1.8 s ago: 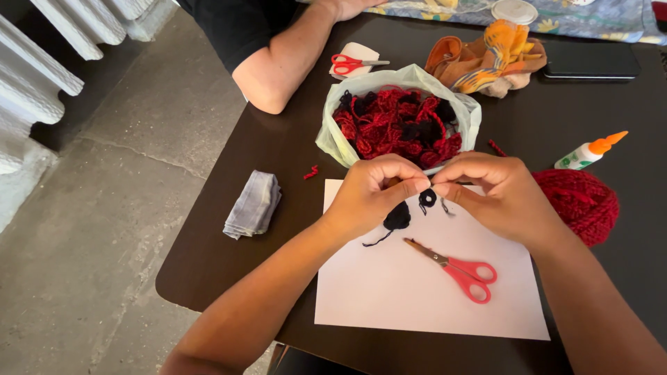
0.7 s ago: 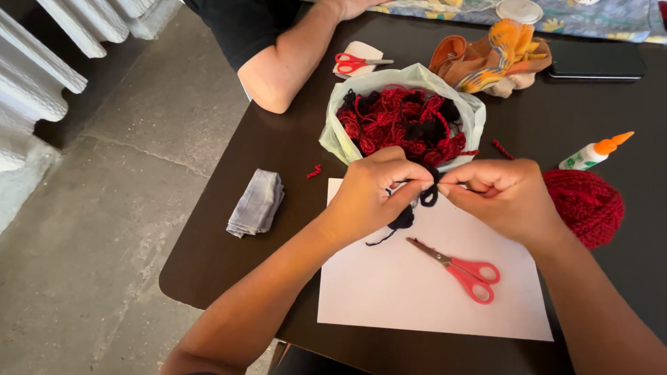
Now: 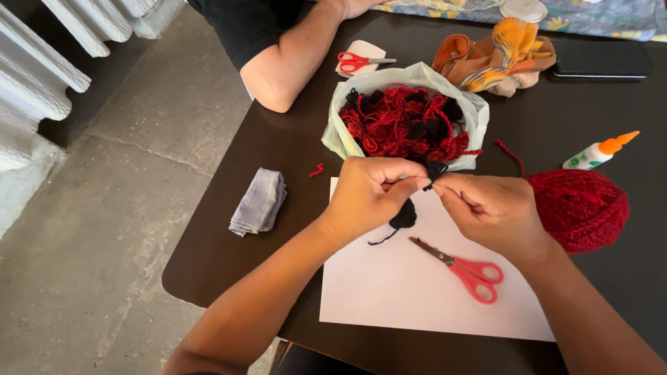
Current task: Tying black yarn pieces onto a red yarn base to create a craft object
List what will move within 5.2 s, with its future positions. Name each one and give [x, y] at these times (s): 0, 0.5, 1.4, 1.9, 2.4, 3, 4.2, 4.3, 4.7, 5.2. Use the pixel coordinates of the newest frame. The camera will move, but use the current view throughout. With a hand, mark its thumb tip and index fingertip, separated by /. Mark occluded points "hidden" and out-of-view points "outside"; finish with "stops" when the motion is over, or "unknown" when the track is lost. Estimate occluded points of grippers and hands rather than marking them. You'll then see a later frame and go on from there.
small black yarn ball: [404, 216] [404, 216] [404, 216] [404, 216] [404, 216] [404, 216] [404, 216] [404, 216] [404, 216] [421, 215]
small black yarn bundle: [434, 172] [435, 167] [429, 166] [431, 162] [421, 156] [426, 168] [393, 111] [400, 89] hidden hidden
left hand: [425, 178]/[424, 186] [418, 179]/[431, 175] [423, 168]/[425, 167] [415, 171]/[422, 173] [416, 164]/[413, 173] [419, 182]/[420, 187] [391, 121]/[389, 136] [390, 98]/[393, 110] [373, 138]/[402, 107] [400, 229]/[394, 202]
right hand: [445, 182]/[445, 201] [443, 184]/[442, 186] [445, 181]/[434, 181] [435, 186]/[427, 187] [430, 194]/[421, 189] [437, 180]/[433, 175] [450, 228]/[449, 238] [452, 227]/[455, 241] [468, 229]/[470, 245] [414, 223]/[403, 200]

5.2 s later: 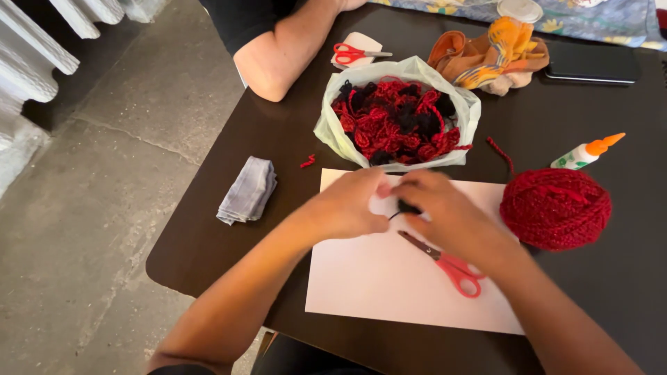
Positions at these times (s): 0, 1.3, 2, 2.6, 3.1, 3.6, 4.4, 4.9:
small black yarn ball: [410, 206] [443, 194] [432, 184] stops
looped black yarn bundle: hidden hidden hidden [423, 195] [416, 189] [399, 153] [400, 154] [421, 197]
left hand: [389, 222]/[384, 195] [405, 192]/[416, 189] [404, 176]/[408, 143] [423, 215]/[445, 187] [403, 197]/[433, 182] [394, 179]/[411, 134] [392, 179]/[411, 137] [408, 216]/[443, 183]
right hand: [403, 217]/[393, 194] [436, 176]/[436, 187] [412, 218]/[422, 226] [431, 163]/[419, 163] [424, 176]/[422, 173] [405, 213]/[409, 223] [411, 211]/[413, 218] [428, 169]/[415, 169]

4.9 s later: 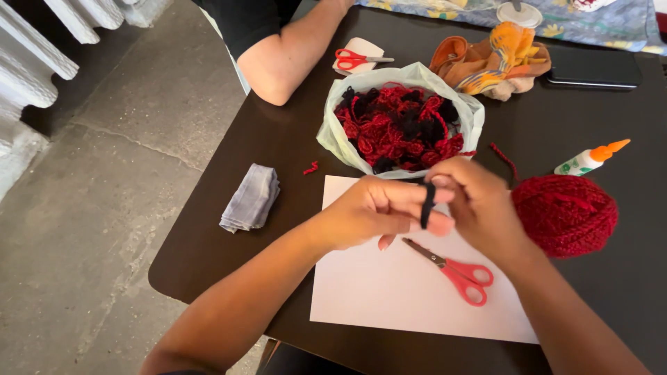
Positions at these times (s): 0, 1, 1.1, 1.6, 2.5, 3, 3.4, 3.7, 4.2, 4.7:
large pink-handled scissors: [450, 268] [450, 268] [450, 268] [450, 268] [450, 268] [450, 268] [444, 264] [449, 269] [438, 279] [441, 240]
looped black yarn bundle: [427, 205] [407, 157] [409, 160] [411, 171] [407, 160] [410, 178] [383, 173] [378, 169] [385, 170] [410, 194]
left hand: [414, 225]/[450, 192] [401, 178]/[420, 136] [404, 182]/[422, 154] [415, 183]/[427, 172] [410, 173]/[420, 149] [404, 179]/[408, 200] [381, 162]/[387, 180] [380, 151]/[381, 172] [383, 155]/[383, 174] [406, 186]/[429, 191]
right hand: [434, 177]/[421, 177] [411, 216]/[406, 220] [416, 221]/[415, 217] [417, 185]/[410, 187] [410, 212]/[410, 215] [452, 174]/[443, 152] [475, 282]/[457, 278] [485, 298]/[482, 300] [458, 310]/[462, 308] [448, 276]/[409, 286]

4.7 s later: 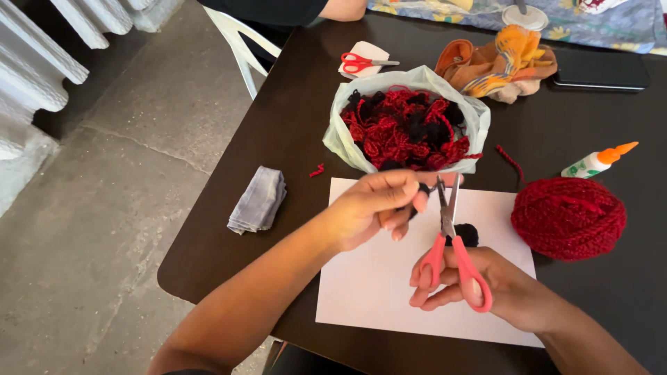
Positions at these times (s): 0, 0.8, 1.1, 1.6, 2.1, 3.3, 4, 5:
large pink-handled scissors: [451, 242] [448, 282] [453, 278] stops
looped black yarn bundle: [419, 196] [406, 172] [408, 176] [391, 165] [429, 196] [418, 194] [426, 204] [416, 198]
left hand: [415, 188]/[438, 193] [395, 163]/[409, 175] [398, 168]/[414, 175] [382, 152]/[395, 153] [423, 195]/[430, 209] [416, 179]/[431, 189] [422, 188]/[434, 191] [422, 171]/[432, 173]
right hand: [458, 278]/[418, 288] [482, 298]/[494, 294] [478, 266]/[495, 278] [466, 170]/[462, 178] [462, 186]/[460, 200] [445, 192]/[446, 169] [440, 203]/[422, 176] [405, 199]/[412, 191]

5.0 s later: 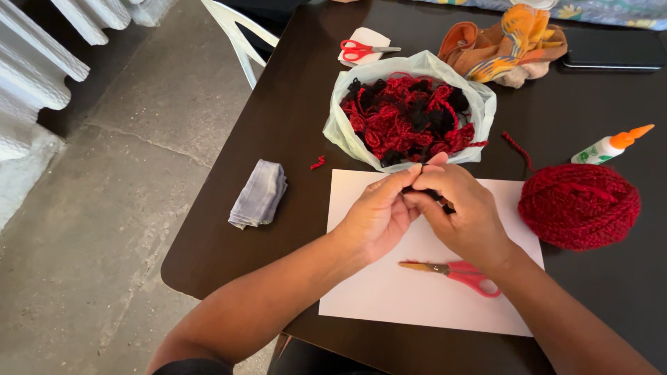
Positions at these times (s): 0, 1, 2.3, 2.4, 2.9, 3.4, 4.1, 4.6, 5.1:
large pink-handled scissors: [454, 271] [454, 271] [457, 272] [456, 271] [479, 264] [474, 221] [471, 276] stops
looped black yarn bundle: [417, 190] [423, 184] [397, 167] [394, 167] [395, 163] [396, 169] [406, 167] stops
left hand: [422, 162]/[432, 163] [416, 161]/[428, 167] [410, 173]/[393, 179] [409, 173]/[393, 177] [409, 171]/[401, 171] [411, 177]/[407, 179] [418, 178]/[424, 172] [412, 167]/[404, 187] [412, 163]/[410, 179]
right hand: [406, 191]/[412, 183] [459, 164]/[461, 172] [484, 285]/[494, 291] [499, 292]/[503, 299] [485, 307]/[455, 312] [479, 250]/[468, 275] [472, 223]/[475, 214] [460, 168]/[453, 187] [439, 177]/[427, 169]

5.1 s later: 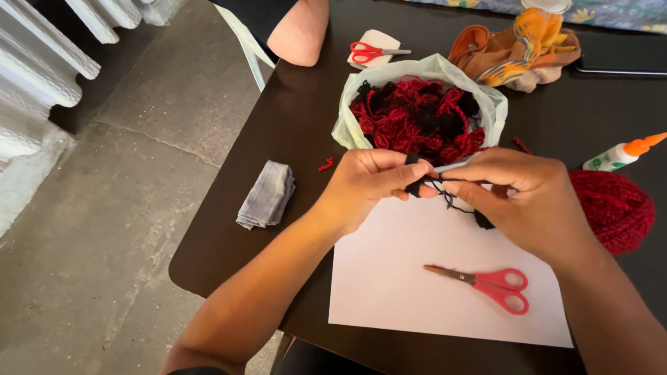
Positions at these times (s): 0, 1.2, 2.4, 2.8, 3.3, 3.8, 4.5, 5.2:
looped black yarn bundle: [414, 173] [419, 166] [418, 165] [428, 181] [417, 174] [416, 172] [418, 162] [415, 176]
left hand: [424, 167]/[422, 183] [426, 171]/[434, 174] [428, 169]/[438, 169] [433, 185]/[445, 190] [425, 167]/[432, 176] [416, 159]/[427, 161] [427, 174]/[431, 164] [425, 168]/[411, 189]
right hand: [452, 182]/[439, 173] [449, 205]/[444, 202] [456, 175]/[461, 169] [440, 206]/[427, 187] [466, 181]/[457, 175] [454, 174]/[444, 173] [469, 155]/[457, 152] [480, 205]/[477, 131]

